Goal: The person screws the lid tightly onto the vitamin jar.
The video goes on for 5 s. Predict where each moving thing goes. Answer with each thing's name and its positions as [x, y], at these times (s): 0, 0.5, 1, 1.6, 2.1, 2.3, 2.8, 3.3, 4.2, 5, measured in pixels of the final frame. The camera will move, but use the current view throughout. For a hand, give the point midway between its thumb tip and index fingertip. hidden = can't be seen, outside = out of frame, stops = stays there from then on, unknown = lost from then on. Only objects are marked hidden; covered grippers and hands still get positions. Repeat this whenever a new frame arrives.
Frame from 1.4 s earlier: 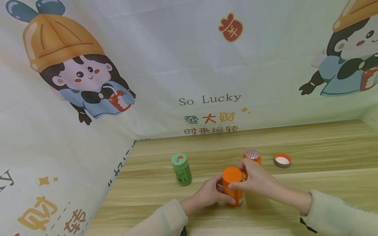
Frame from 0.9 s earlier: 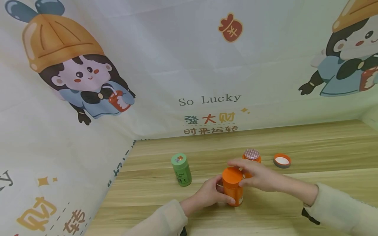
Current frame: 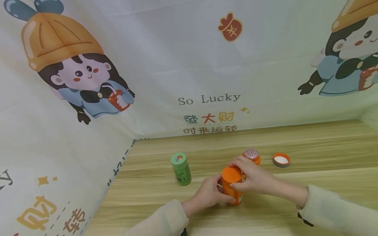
slim orange vitamin jar: [233, 193] [233, 192] [221, 178] [217, 169] stops
orange screw lid: [232, 175] [231, 175] [219, 164] [215, 156] stops
wide orange foil-sealed vitamin jar: [252, 159] [252, 159] [252, 159] [252, 159] [252, 159] [255, 166] [253, 165] [258, 178] [257, 191] [257, 189]
gray lid with orange inside: [281, 160] [281, 160] [281, 160] [281, 160] [281, 160] [281, 159] [281, 159] [279, 160] [271, 173] [256, 176]
left hand: [227, 184] [227, 184] [216, 173] [211, 162] [236, 149] [242, 154] [244, 162] [249, 175] [247, 191] [245, 185]
right hand: [223, 172] [222, 172] [242, 152] [266, 148] [267, 155] [266, 154] [267, 156] [264, 158] [254, 171] [240, 175]

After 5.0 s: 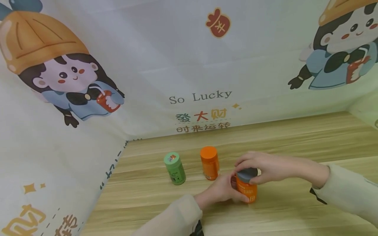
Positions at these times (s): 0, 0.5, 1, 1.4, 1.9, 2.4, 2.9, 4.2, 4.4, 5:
right hand: [233, 173] [232, 171] [237, 166] [238, 165] [237, 169] [238, 172] [241, 163] [235, 171] [235, 171] [241, 172]

